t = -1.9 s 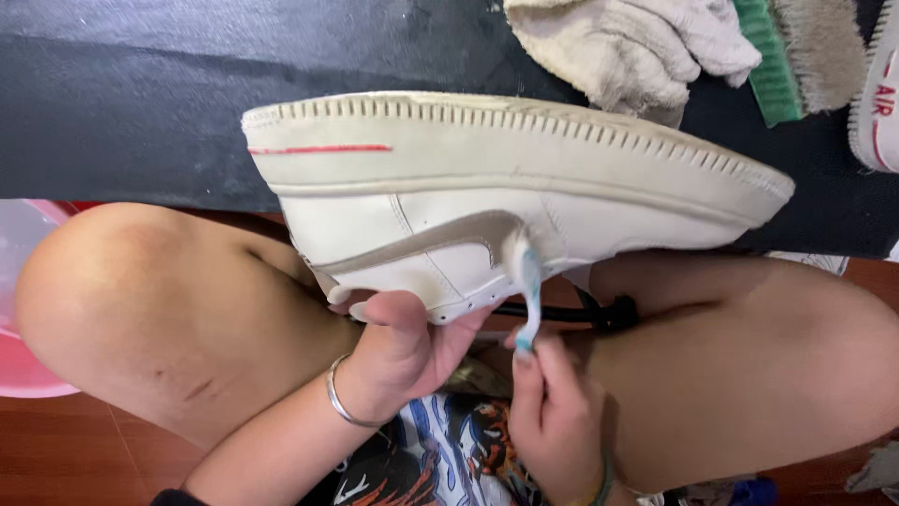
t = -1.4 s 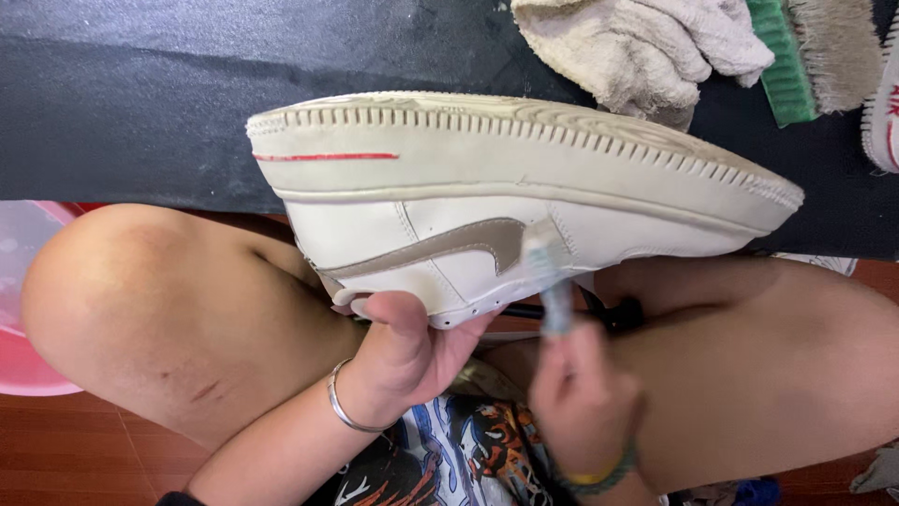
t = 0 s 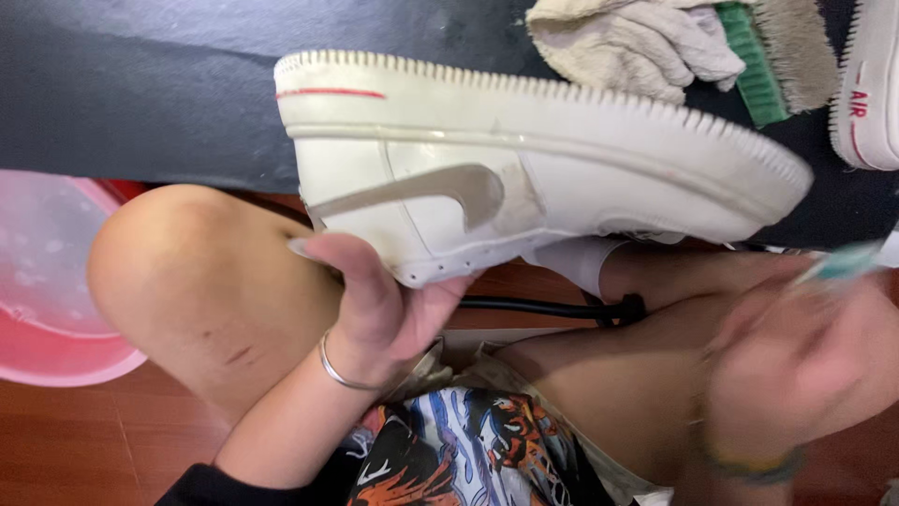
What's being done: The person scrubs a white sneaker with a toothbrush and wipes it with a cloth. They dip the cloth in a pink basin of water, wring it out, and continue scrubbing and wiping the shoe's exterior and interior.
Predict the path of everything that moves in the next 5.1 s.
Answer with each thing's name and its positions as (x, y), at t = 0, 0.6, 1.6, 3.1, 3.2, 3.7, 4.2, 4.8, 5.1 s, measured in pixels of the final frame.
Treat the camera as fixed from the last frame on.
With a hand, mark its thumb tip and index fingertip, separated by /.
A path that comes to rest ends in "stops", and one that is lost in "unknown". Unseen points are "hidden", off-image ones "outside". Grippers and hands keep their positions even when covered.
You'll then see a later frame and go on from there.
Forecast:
white sneaker with tan swoosh: (513, 166) (350, 120) (341, 117) (348, 131) (342, 119) (357, 122) (368, 129) (368, 145) (362, 129)
white and teal toothbrush: (836, 267) (738, 2) outside stops
off-white cloth: (632, 45) (632, 45) (397, 78) (492, 171) (509, 153) (597, 143) (527, 152) (581, 86) (700, 93)
left hand: (316, 245)/(440, 159) (278, 222)/(325, 136) (287, 177)/(375, 135) (263, 180)/(375, 142) (263, 180)/(378, 142) (280, 184)/(384, 149) (304, 193)/(401, 161) (282, 198)/(397, 149) (149, 198)/(334, 127)
right hand: (758, 275)/(737, 270) (686, 139)/(736, 80) (353, 136)/(378, 87) (417, 250)/(424, 233) (414, 257)/(416, 245) (535, 225)/(534, 187) (439, 260)/(443, 249) (533, 181)/(545, 182) (720, 123)/(690, 148)

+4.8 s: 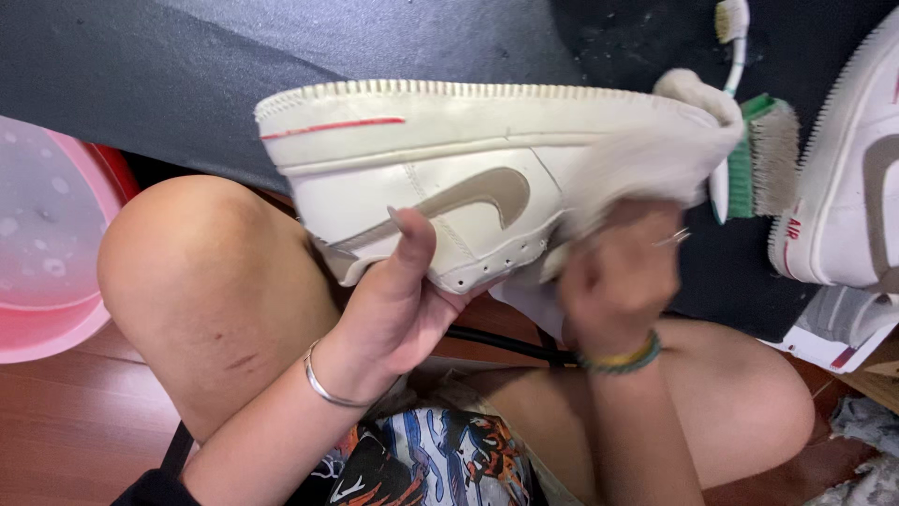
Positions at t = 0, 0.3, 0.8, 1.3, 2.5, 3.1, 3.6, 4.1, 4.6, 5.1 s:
white sneaker with tan swoosh: (471, 176) (513, 172) (539, 96) (517, 117) (501, 121) (471, 127) (464, 141) (458, 119) (481, 152) (531, 112)
white and teal toothbrush: (732, 87) (732, 87) (732, 87) (732, 87) (732, 87) (732, 87) (732, 87) (732, 87) (732, 87) (708, 98)
off-white cloth: (653, 162) (744, 191) (722, 196) (700, 174) (627, 197) (485, 252) (574, 135) (534, 133) (637, 240) (636, 190)
left hand: (401, 215)/(484, 181) (298, 200)/(466, 159) (333, 135)/(412, 99) (462, 343)/(436, 224) (445, 229)/(426, 225) (381, 181)/(355, 183) (368, 175)/(362, 189) (405, 213)/(385, 219) (410, 233)/(391, 230) (483, 230)/(491, 107)
right hand: (590, 232)/(599, 234) (752, 215)/(716, 228) (741, 258)/(729, 220) (687, 208)/(661, 200) (677, 266)/(654, 228) (476, 304)/(474, 274) (527, 214)/(541, 165) (490, 215)/(498, 190) (707, 293)/(723, 268) (678, 143)/(708, 128)

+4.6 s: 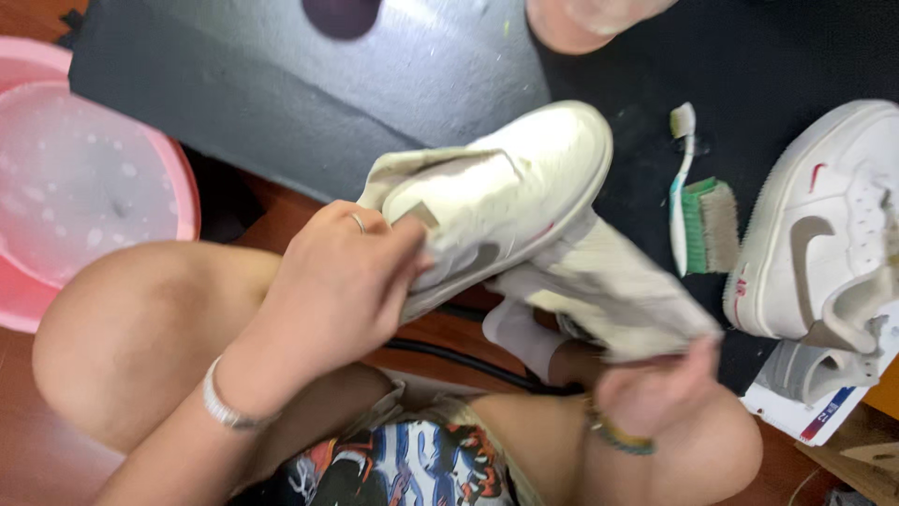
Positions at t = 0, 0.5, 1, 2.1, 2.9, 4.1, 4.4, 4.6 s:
white sneaker with tan swoosh: (485, 204) (525, 177) (490, 153) (444, 169) (473, 166) (480, 179) (480, 171) (481, 169)
white and teal toothbrush: (678, 186) (669, 180) (698, 131) outside outside (620, 210) (620, 207) (617, 217)
off-white cloth: (611, 288) (618, 263) stops
left hand: (423, 261)/(408, 258) (482, 264)/(495, 171) (477, 258)/(508, 127) (467, 207)/(488, 134) (470, 198)/(498, 126) (491, 245)/(502, 137) (484, 224)/(505, 136) (484, 211)/(504, 133)
right hand: (673, 342)/(687, 321) (649, 212)/(674, 202) (692, 163)/(702, 159) outside (803, 86)/(759, 22) (621, 273)/(625, 241) (620, 273)/(624, 242) (622, 281)/(626, 254)

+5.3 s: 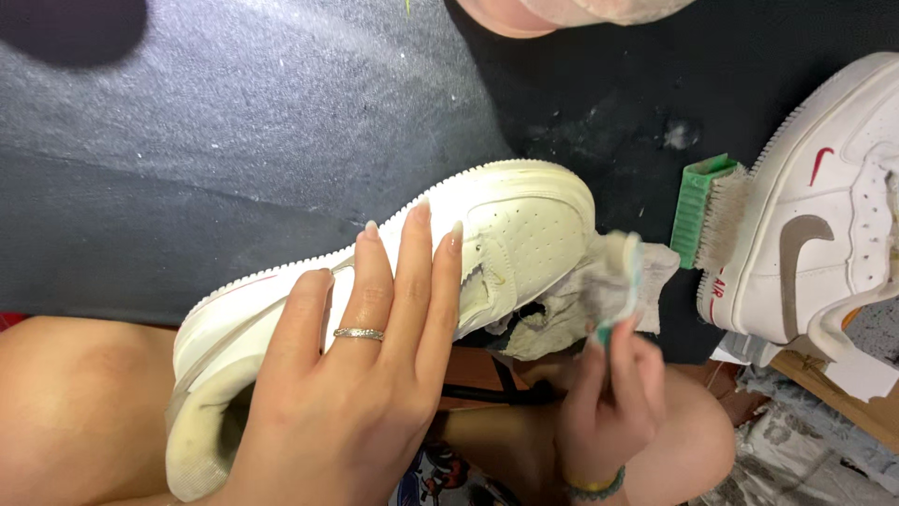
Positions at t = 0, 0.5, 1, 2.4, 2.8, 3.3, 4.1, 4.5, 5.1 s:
white sneaker with tan swoosh: (393, 295) (376, 309) (376, 310) (414, 283) (416, 265) (416, 265) (416, 265) (416, 265) (436, 261)
white and teal toothbrush: (622, 306) (596, 262) (592, 275) (532, 329) (516, 356) (616, 396) (678, 441) (723, 406) (482, 463)
off-white cloth: (590, 298) (590, 298) (590, 298) (590, 298) (590, 298) (590, 298) (613, 282) (602, 320) (610, 294)
left hand: (416, 331)/(434, 233) (413, 329)/(421, 239) (412, 337)/(424, 242) (433, 381)/(463, 269) outside/(653, 490) outside (574, 351)/(570, 347) (538, 438)/(562, 422) outside
right hand: (595, 339)/(621, 305) (578, 325)/(600, 278) (567, 335)/(582, 300) (512, 368)/(536, 339) (511, 388)/(535, 358) (582, 427)/(629, 385) (654, 459)/(720, 433) (708, 447)/(774, 390) (484, 487)/(500, 466)

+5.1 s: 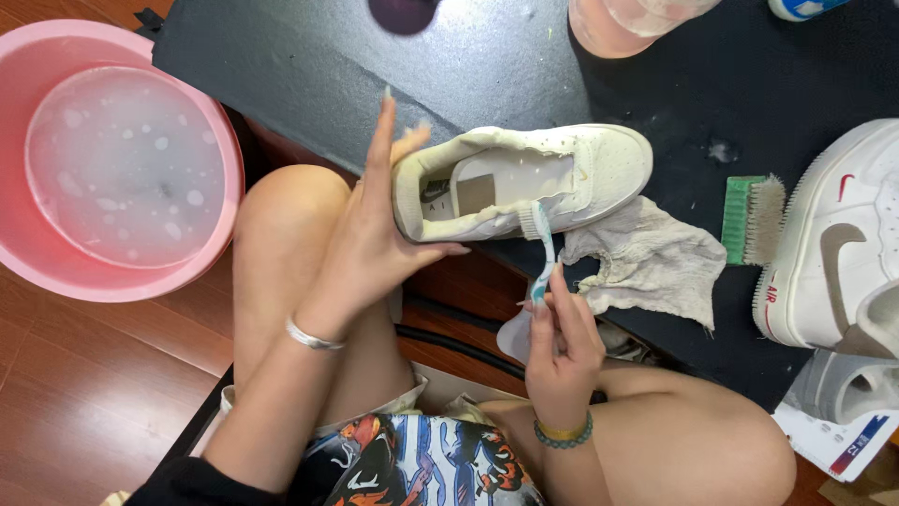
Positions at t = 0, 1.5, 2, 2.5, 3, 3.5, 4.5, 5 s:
white sneaker with tan swoosh: (520, 183) (534, 180) (532, 179) (531, 178) (536, 167) (531, 179) (545, 160) (541, 193)
white and teal toothbrush: (544, 274) (501, 181) (483, 182) (486, 151) (471, 152) (486, 155) (585, 50) (529, 116)
left hand: (467, 265)/(389, 107) (472, 218)/(414, 118) (472, 217)/(398, 119) (469, 217)/(399, 118) (466, 210)/(393, 117) (471, 218)/(402, 122) (487, 226)/(457, 85) (479, 229)/(464, 166)
right hand: (542, 308)/(557, 268) (547, 311)/(544, 274) (557, 313)/(548, 273) (557, 294)/(557, 257) (558, 298)/(551, 256) (556, 294)/(558, 247) (579, 250)/(596, 215) (550, 286)/(565, 241)

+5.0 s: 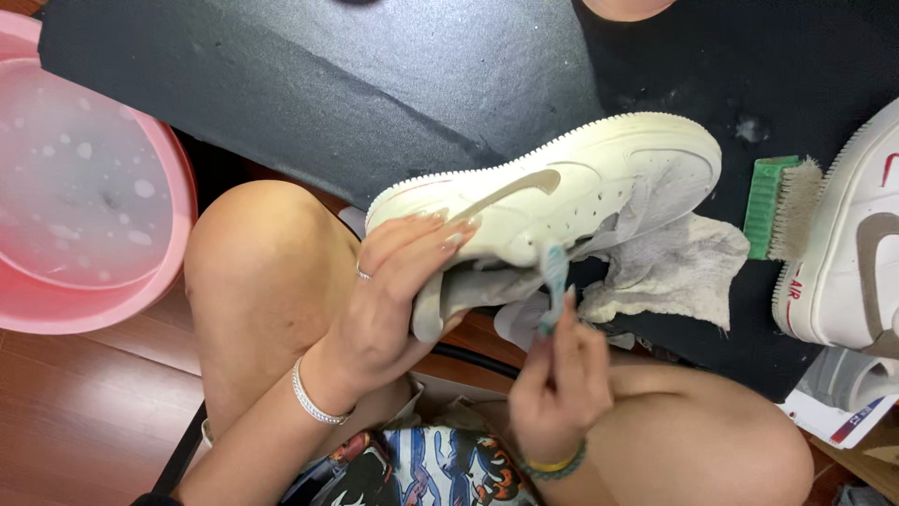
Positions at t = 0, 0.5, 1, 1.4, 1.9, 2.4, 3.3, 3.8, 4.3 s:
white sneaker with tan swoosh: (545, 211) (536, 210) (510, 217) (501, 224) (520, 252) (505, 267) (477, 258) (503, 243) (515, 250)
white and teal toothbrush: (555, 295) (484, 302) (375, 358) (398, 399) (738, 340) (674, 409) stops
off-white cloth: (671, 271) (671, 271) (671, 271) (671, 271) (671, 271) (636, 279) (549, 298) (527, 258) (645, 276)
left hand: (474, 297)/(452, 242) (466, 301)/(443, 249) (469, 304)/(389, 206) (466, 310)/(370, 195) (477, 321)/(366, 203) (471, 323)/(358, 210) (462, 317)/(309, 193) (455, 306)/(328, 177) (466, 319)/(352, 173)
right hand: (557, 338)/(577, 294) (550, 336)/(559, 301) (565, 353)/(548, 293) (567, 340)/(560, 298) (733, 302)/(786, 244) (592, 311)/(606, 284) (606, 363)/(588, 311) (484, 291)/(486, 257) (714, 313)/(692, 271)

